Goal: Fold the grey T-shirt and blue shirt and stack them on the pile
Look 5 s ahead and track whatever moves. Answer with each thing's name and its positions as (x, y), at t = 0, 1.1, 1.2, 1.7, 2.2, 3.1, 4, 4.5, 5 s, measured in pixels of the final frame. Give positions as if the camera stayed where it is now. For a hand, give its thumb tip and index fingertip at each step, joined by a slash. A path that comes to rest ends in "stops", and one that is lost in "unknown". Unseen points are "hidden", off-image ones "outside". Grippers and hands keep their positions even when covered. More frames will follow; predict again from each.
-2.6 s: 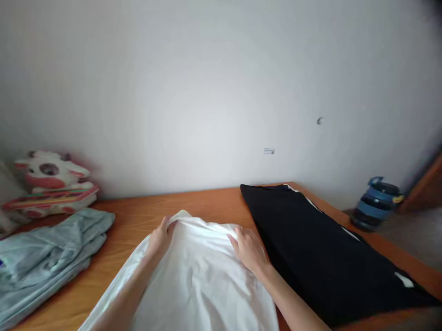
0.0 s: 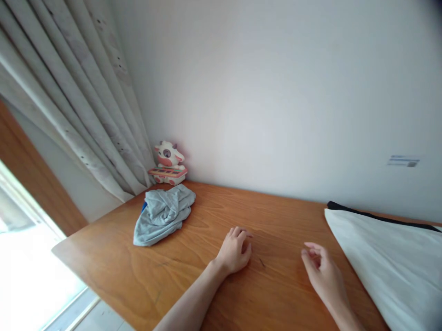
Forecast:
grey T-shirt: (164, 213) (218, 225) (232, 239) (255, 237) (275, 245) (263, 242) (267, 242) (264, 239) (276, 260)
blue printed shirt: (144, 207) (144, 207) (144, 207) (144, 207) (173, 213) (167, 213) stops
left hand: (247, 246)/(253, 239) (258, 250)/(263, 246) (270, 274)/(278, 267) (211, 216)/(211, 211) (191, 223)/(194, 214) (223, 222)/(226, 218) (227, 227)/(228, 215) (239, 238)/(231, 238) (261, 281)/(268, 281)
right hand: (303, 249)/(305, 246) (286, 259)/(296, 237) (272, 273)/(279, 238) (317, 241)/(313, 247) (327, 243)/(331, 248) (319, 246)/(328, 243) (332, 240)/(324, 246) (296, 255)/(300, 243) (269, 261)/(276, 238)

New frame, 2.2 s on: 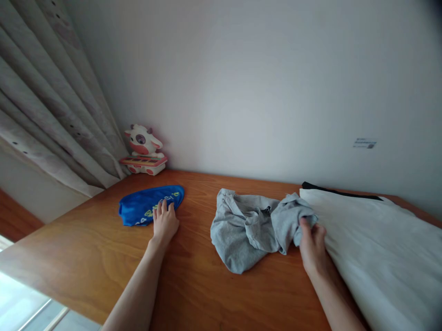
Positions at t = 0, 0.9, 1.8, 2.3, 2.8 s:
grey T-shirt: (257, 226) (245, 225) (249, 224) (246, 222) (256, 240)
left hand: (172, 213)/(176, 204) (205, 209)/(208, 206) (210, 214)/(211, 202) (223, 224)/(215, 224) (242, 262)/(249, 260)
right hand: (302, 219)/(305, 224) (296, 223)/(303, 219) (307, 217)/(299, 223) (275, 233)/(279, 222) (251, 242)/(257, 220)

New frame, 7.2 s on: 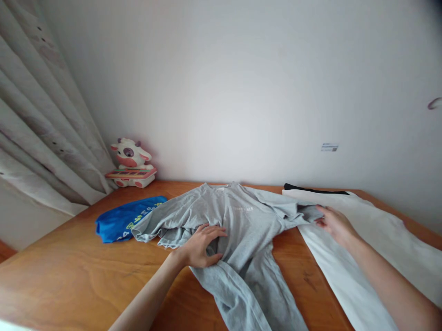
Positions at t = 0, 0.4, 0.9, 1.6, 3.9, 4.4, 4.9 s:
grey T-shirt: (231, 239) (235, 241) (238, 249) (241, 248) (247, 250) (248, 254) hidden
left hand: (218, 260)/(228, 239) (223, 257)/(219, 250) (209, 270)/(193, 271) (191, 215)/(189, 209) (191, 236)/(182, 229) (174, 236)/(166, 248) (164, 253)/(154, 261)
right hand: (313, 209)/(312, 211) (282, 246)/(285, 240) (306, 258)/(292, 244) (275, 264)/(272, 245) (311, 214)/(310, 211) outside/(282, 328) unknown

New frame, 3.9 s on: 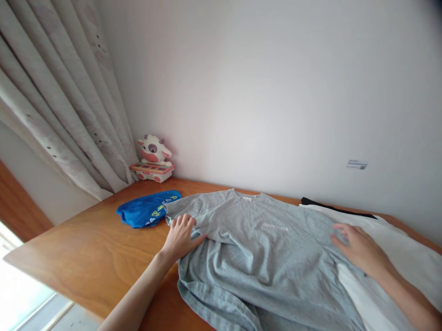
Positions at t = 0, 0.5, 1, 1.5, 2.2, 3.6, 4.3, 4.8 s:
grey T-shirt: (261, 259) (264, 263) hidden hidden (255, 262) (253, 263) (253, 261) (261, 253)
left hand: (206, 235)/(196, 227) (194, 233)/(185, 243) (181, 248)/(171, 254) unknown
right hand: (333, 232)/(331, 229) outside unknown

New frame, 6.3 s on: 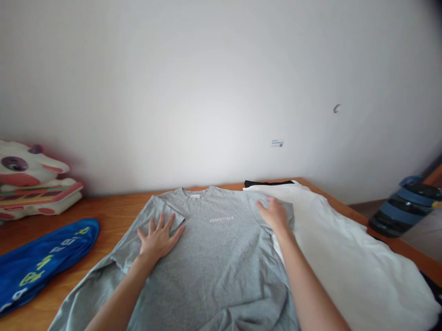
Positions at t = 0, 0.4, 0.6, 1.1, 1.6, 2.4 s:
grey T-shirt: (200, 262) (201, 266) (202, 268) (193, 269) (197, 269) (195, 262)
left hand: (181, 227)/(172, 215) (193, 229)/(193, 220) (213, 238)/(215, 232) (206, 232)/(205, 226) (213, 218)/(208, 211) (241, 207)/(239, 200)

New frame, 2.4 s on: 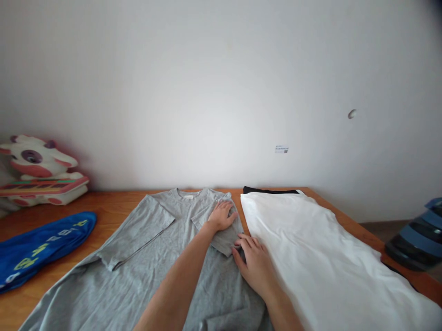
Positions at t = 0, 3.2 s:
grey T-shirt: (180, 267) (165, 321)
left hand: (236, 214)/(235, 206) (36, 304)/(50, 281)

